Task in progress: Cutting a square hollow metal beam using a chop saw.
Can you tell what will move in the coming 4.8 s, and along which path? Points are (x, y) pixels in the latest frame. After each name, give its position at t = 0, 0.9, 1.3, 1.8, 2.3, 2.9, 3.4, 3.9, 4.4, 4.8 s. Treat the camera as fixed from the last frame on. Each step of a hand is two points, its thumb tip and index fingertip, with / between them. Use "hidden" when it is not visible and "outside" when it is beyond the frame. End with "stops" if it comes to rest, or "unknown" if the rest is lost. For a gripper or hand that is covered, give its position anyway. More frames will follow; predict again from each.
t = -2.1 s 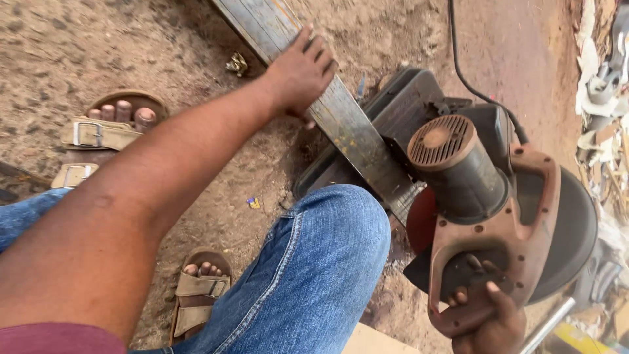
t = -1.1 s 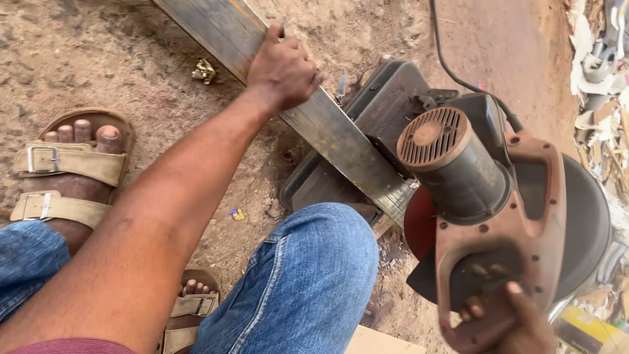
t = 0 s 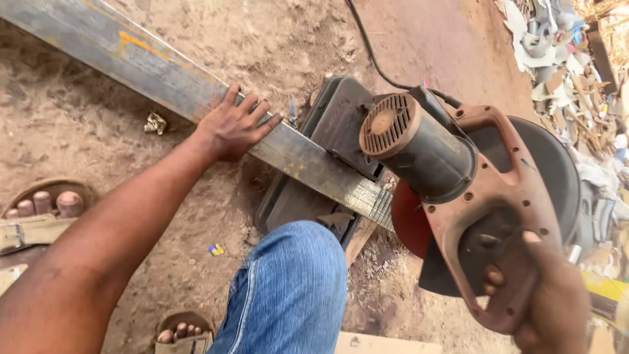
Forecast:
square hollow metal beam: (206, 100) (225, 110) (221, 112) (238, 109) (215, 97) (220, 88) (218, 101) (218, 105) (221, 102) (195, 89)
chop saw with reddish-brown handle: (462, 187) (455, 172) (426, 183) (426, 184) (424, 186) (428, 177) (418, 184) (418, 181) (406, 182) (398, 190)
left hand: (261, 127)/(281, 111) (231, 106)/(233, 67) (220, 118)/(245, 82) (229, 90)/(239, 71) (265, 130)/(279, 103) (271, 136)/(285, 99) (270, 125)/(284, 97) (233, 111)/(233, 89) (231, 114)/(231, 90) (222, 110)/(227, 86)
right hand: (533, 235)/(507, 222) (516, 225)/(491, 207) (467, 254)/(449, 238) (453, 254)/(442, 240) (454, 258)/(442, 243) (458, 258)/(445, 243) (445, 253)/(434, 240) (449, 249)/(437, 244) (423, 263)/(415, 256) (407, 266)/(402, 257)

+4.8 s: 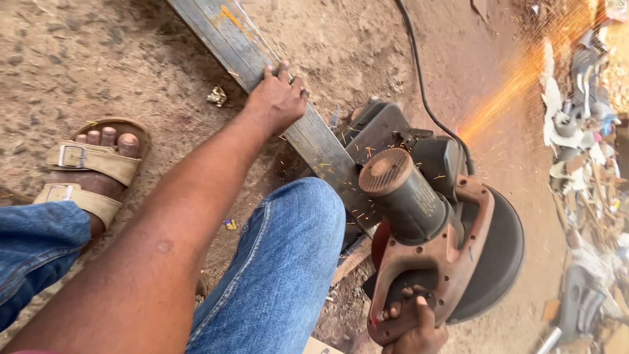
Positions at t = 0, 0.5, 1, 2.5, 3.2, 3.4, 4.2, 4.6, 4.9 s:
chop saw with reddish-brown handle: (428, 226) (431, 224) (432, 224) (429, 220) (436, 219) (432, 221) (442, 219) (438, 222) (437, 226)
left hand: (287, 111)/(298, 91) (288, 118)/(303, 91) (293, 116)/(308, 88) (297, 114)/(312, 89) (306, 114)/(325, 103) (306, 121)/(326, 101) (309, 130)/(320, 107) (315, 113)/(306, 126) (332, 119)/(306, 126)
right hand: (421, 298)/(416, 288) (423, 296)/(419, 286) (424, 296)/(420, 285) (414, 291)/(410, 279) (435, 286)/(430, 277) (425, 285)/(420, 276) (449, 291)/(438, 273) (444, 296)/(435, 286) (442, 299)/(433, 291)

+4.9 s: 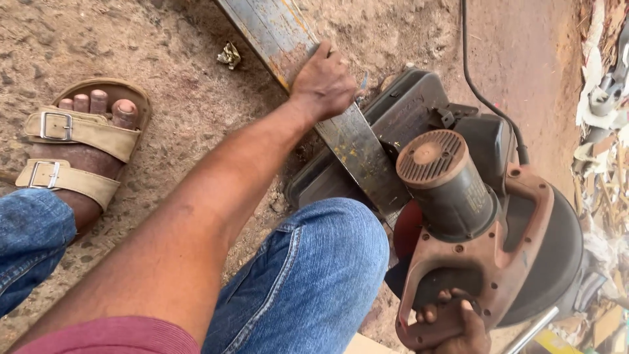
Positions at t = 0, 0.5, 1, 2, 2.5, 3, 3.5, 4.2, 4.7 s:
square hollow metal beam: (293, 61) (295, 58) (287, 57) (363, 168) (363, 168) (363, 168) (387, 102) (369, 85) (378, 64)
chop saw with reddish-brown handle: (470, 222) (474, 223) (474, 216) hidden hidden (533, 229) (584, 228) (551, 175) (628, 257)
left hand: (356, 91)/(325, 98) (355, 82)/(328, 97) (360, 86)/(329, 85) outside unknown

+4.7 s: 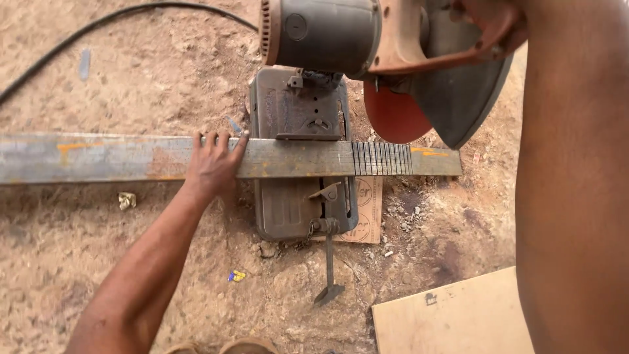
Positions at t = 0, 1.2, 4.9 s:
chop saw with reddish-brown handle: (378, 69) (342, 131) (338, 116)
left hand: (226, 175)/(244, 139) (241, 165)/(252, 136) unknown
right hand: (431, 16)/(445, 21) (389, 163)/(388, 156) (345, 201)/(348, 190)

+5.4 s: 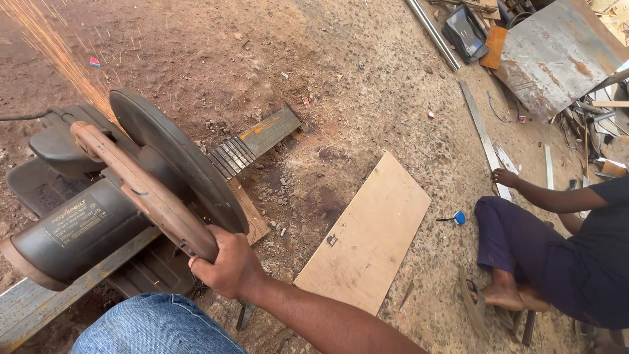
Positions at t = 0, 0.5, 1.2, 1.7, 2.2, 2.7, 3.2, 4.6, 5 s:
chop saw with reddish-brown handle: (128, 197) (120, 200) (74, 205) (83, 230) (94, 226) (78, 219) (75, 234) (102, 126) (3, 185)
right hand: (195, 263)/(200, 244) (191, 255)/(196, 245) (142, 217)/(150, 212) (161, 265)/(159, 252) (166, 254)/(165, 244) (163, 250)/(160, 234) (157, 260)/(154, 246) (82, 4)/(107, 18) outside/(6, 74)

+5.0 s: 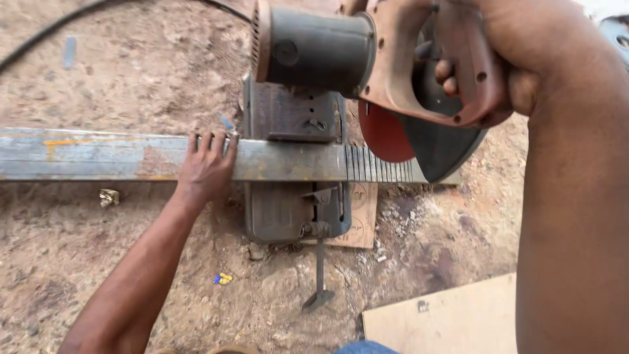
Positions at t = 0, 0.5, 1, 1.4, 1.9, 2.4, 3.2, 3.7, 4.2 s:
square hollow metal beam: (159, 157) (168, 150) (171, 151) (166, 155) (171, 153) (175, 159) (168, 165) (168, 168) (143, 166)
chop saw with reddish-brown handle: (375, 79) (370, 82) (360, 97) (361, 95) (349, 104) (332, 131) (336, 108) (323, 135) (327, 138)
left hand: (221, 168)/(233, 137) (222, 156)/(243, 128) (226, 158)/(244, 130) (223, 161)/(243, 133) (225, 156)/(241, 130) (240, 154)/(242, 134) (225, 177)/(212, 135) (184, 173)/(184, 171) (174, 165)/(179, 152)
right hand: outside/(454, 8) outside/(434, 15) (422, 65)/(419, 72) (426, 64)/(417, 72) (409, 92)/(405, 100) (380, 172)/(380, 162) (396, 118)/(385, 113) (366, 183)/(363, 176) (360, 213)/(359, 202)

